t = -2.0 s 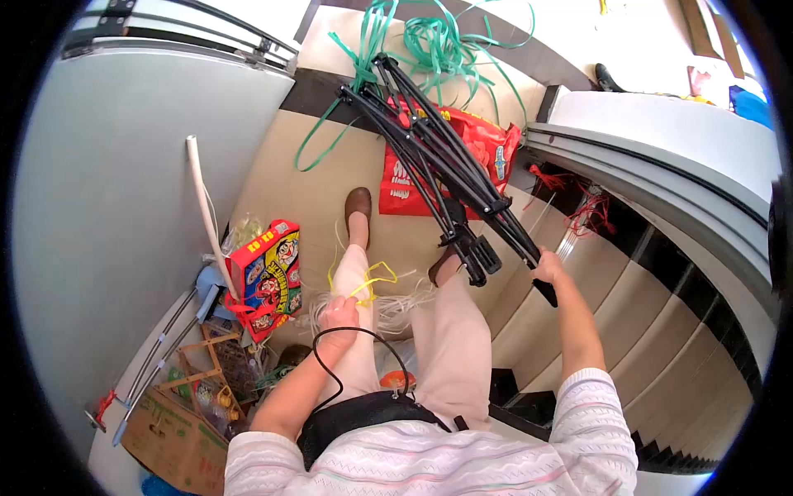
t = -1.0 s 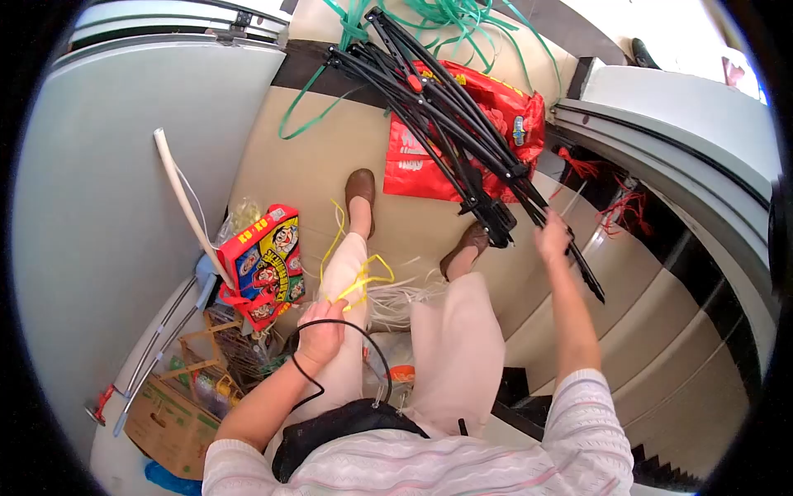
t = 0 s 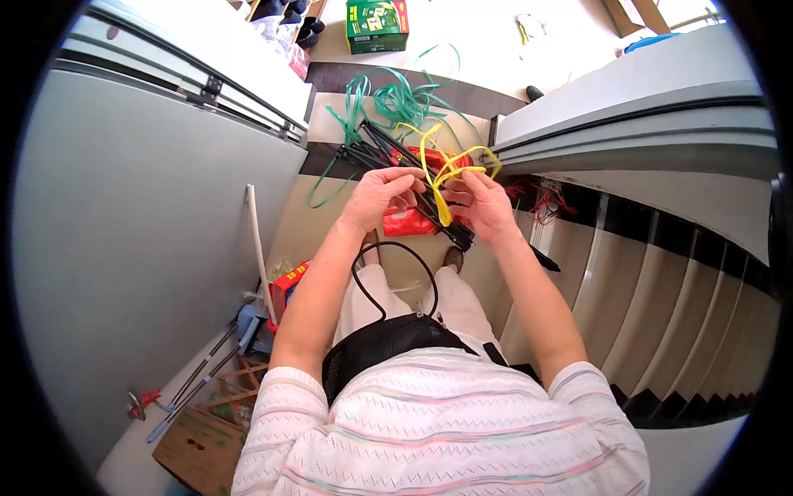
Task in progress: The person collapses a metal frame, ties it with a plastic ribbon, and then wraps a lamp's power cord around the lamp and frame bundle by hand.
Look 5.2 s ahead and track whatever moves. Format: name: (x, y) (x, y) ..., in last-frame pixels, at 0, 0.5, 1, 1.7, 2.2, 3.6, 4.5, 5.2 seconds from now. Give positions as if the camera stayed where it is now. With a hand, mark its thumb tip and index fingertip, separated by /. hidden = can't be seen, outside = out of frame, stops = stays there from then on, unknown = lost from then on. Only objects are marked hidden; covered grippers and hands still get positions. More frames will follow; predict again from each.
yellow plastic ribbon: (442, 176) (430, 190) (443, 152) (473, 162) (478, 172) (504, 233) (535, 245) (521, 280)
left hand: (410, 178)/(422, 176) (412, 185)/(429, 145) (433, 168)/(423, 154) (457, 182)/(459, 177) (442, 180)/(444, 168) (511, 198)/(507, 193) (520, 234)/(518, 219) (514, 264)/(522, 262)
right hand: (466, 173)/(458, 174) (457, 170)/(449, 175) (444, 196)/(427, 193) (474, 192)/(459, 181) (495, 183)/(480, 179) (536, 222)/(520, 227) (577, 218)/(574, 203) (531, 259)/(528, 251)

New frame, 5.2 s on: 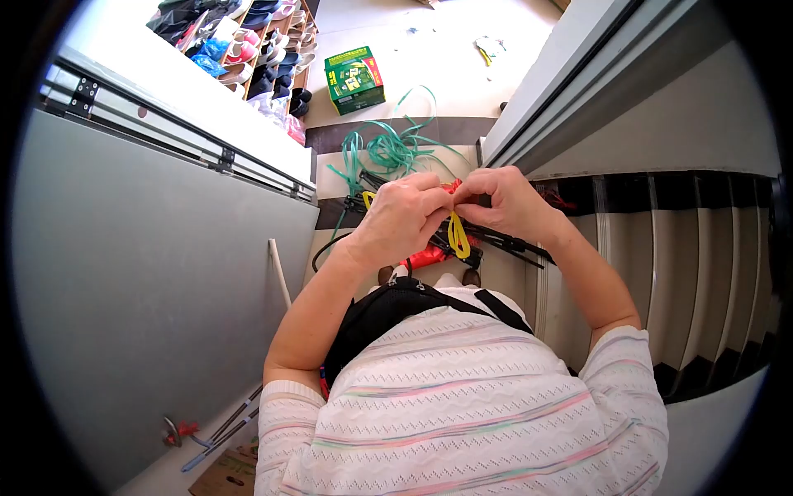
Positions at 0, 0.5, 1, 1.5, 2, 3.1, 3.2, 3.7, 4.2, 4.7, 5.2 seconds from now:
yellow plastic ribbon: (456, 226) (446, 228) (446, 215) (452, 212) (448, 206) (446, 208) (444, 207) (439, 211) (425, 166) (428, 147) (440, 145)
left hand: (442, 212)/(446, 208) (446, 211)/(450, 204) (441, 209)/(440, 206) (441, 202)/(445, 195) (438, 202)/(439, 194) (434, 214)/(435, 209) (434, 218)/(437, 211) (422, 199)/(430, 193) (355, 184)/(366, 169) (294, 164)/(312, 162) (263, 185)/(281, 188)
right hand: (463, 210)/(457, 204) (465, 216)/(458, 214) (455, 207)/(455, 208) (461, 196)/(459, 199) (463, 190)/(459, 195) (450, 207)/(449, 206) (450, 209)/(450, 208) (448, 200)/(446, 201) (481, 167)/(480, 171) (530, 145)/(523, 141) (568, 125)/(566, 115)

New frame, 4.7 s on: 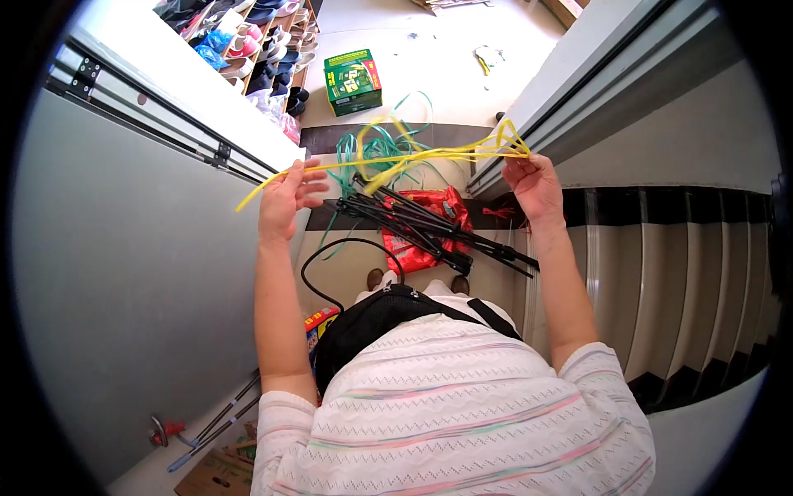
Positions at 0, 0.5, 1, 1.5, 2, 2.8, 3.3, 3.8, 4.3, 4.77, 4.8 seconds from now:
yellow plastic ribbon: (434, 154) (446, 152) (401, 219) (403, 244) (451, 279) (445, 264) (402, 218) (400, 234) (343, 275) (364, 264) (365, 263)
left hand: (298, 162)/(315, 162) (263, 182)/(281, 186) (220, 236)/(234, 238) (229, 304)/(238, 302) (226, 368)/(231, 374) (220, 375)/(226, 377) (257, 364)/(259, 370) (385, 252)/(393, 254) (348, 288)/(352, 289) (379, 267)/(382, 269) (381, 266)/(384, 267)
right hand: (531, 156)/(525, 152) (570, 139)/(568, 130) (518, 210)/(526, 210) (538, 187)/(536, 185) (568, 198)/(564, 196) (615, 151)/(617, 150) (494, 159)/(498, 156) (431, 205)/(430, 206) (433, 215)/(427, 205) (464, 262)/(466, 260) (463, 261)/(465, 259)

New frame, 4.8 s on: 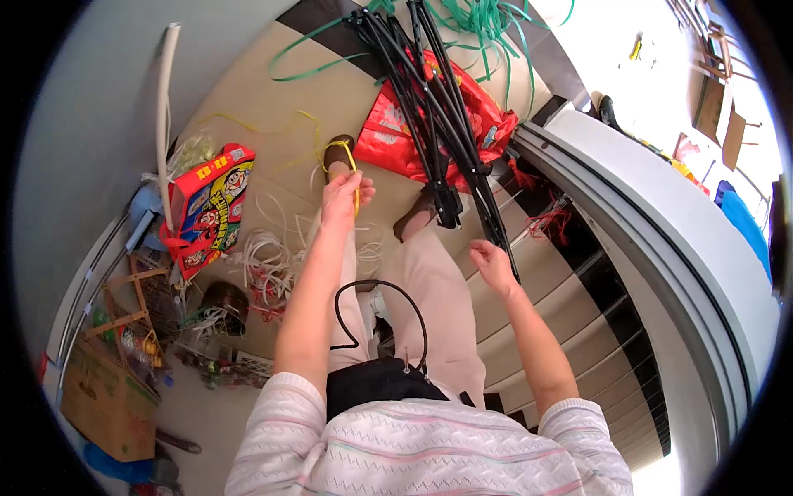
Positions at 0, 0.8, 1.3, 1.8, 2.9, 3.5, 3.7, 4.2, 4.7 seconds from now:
black folding metal frame: (432, 112) (434, 116) (425, 111) (433, 107) (444, 105) (435, 106) (434, 104) (452, 133) (452, 133)
yellow plastic ribbon: (335, 148) (383, 123) (399, 141) (368, 156) (371, 125) (470, 94) (471, 93) (447, 114) (444, 118)
left hand: (358, 172)/(360, 174) (389, 130)/(389, 131) (402, 119)/(406, 117) (430, 102)/(441, 101) (461, 125)/(462, 117) (426, 103)/(429, 105) (410, 120)/(411, 119) (467, 107)/(456, 109) (478, 85)/(481, 68)
right hand: (472, 253)/(473, 246) (480, 144)/(482, 140) (470, 125)/(472, 127) (468, 115)/(456, 125) (465, 111)/(458, 114) (482, 102)/(472, 102) (488, 98)/(476, 99) (489, 99)/(474, 100) (481, 99)/(471, 105)

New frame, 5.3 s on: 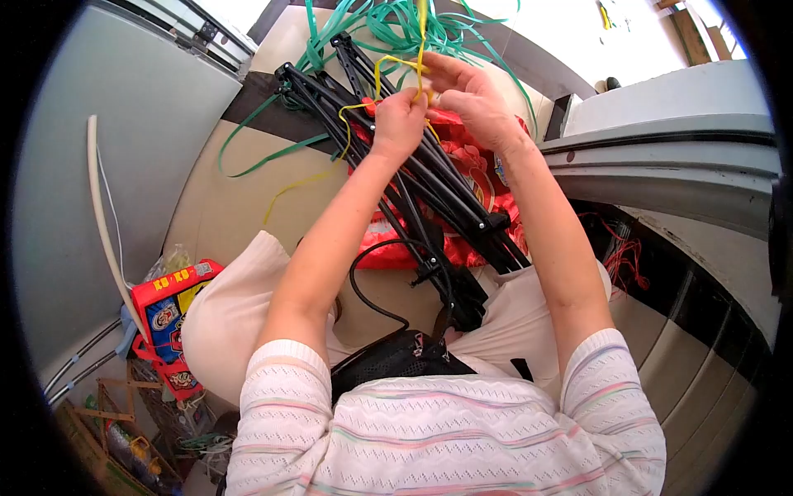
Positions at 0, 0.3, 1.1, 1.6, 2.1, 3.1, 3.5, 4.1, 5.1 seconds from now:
black folding metal frame: (419, 171) (419, 171) (419, 171) (410, 160) (437, 140) (435, 150) (433, 156) stops
yellow plastic ribbon: (415, 89) (413, 134) (400, 151) (403, 157) (437, 148) (434, 151) (415, 141) (418, 130) (429, 113)
left hand: (424, 94)/(429, 95) (386, 90)/(393, 117) (353, 170)/(367, 180) (374, 164)/(386, 165) (399, 133)/(413, 133) (390, 155)/(387, 164) (395, 136)/(385, 149) (418, 98)/(423, 71) (450, 127)/(446, 132)
right hand: (434, 83)/(420, 63) (491, 87)/(483, 93) (505, 108)/(495, 114) (445, 149)/(442, 156) (461, 131)/(453, 137) (471, 123)/(464, 138) (432, 138)/(429, 129) (420, 127)/(419, 143) (438, 119)/(439, 118)

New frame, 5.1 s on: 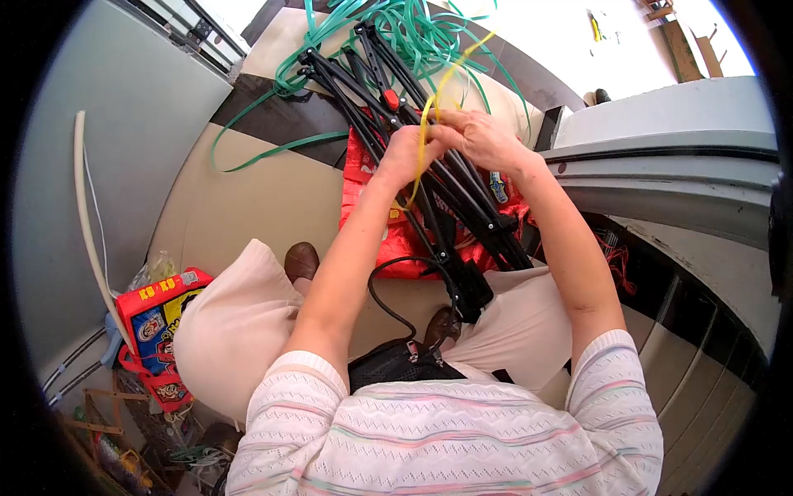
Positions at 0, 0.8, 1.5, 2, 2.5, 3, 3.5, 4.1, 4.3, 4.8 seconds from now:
yellow plastic ribbon: (426, 124) (432, 139) (436, 133) (428, 145) (435, 147) (439, 145) (440, 148) (437, 146) (436, 148) (426, 150)
left hand: (447, 139)/(442, 143) (428, 141)/(434, 135) (420, 138)/(403, 138) (379, 145)/(379, 157) (399, 130)/(401, 148) (408, 139)/(406, 153) (420, 154)/(408, 160) stops
right hand: (437, 132)/(437, 129) (440, 144)/(433, 133) (462, 94)/(450, 106) (496, 91)/(491, 96) (471, 154)/(483, 151) (480, 137)/(491, 142) (484, 142)/(489, 155) (569, 90)/(594, 76) (448, 152)/(446, 122) (440, 109)/(438, 124)

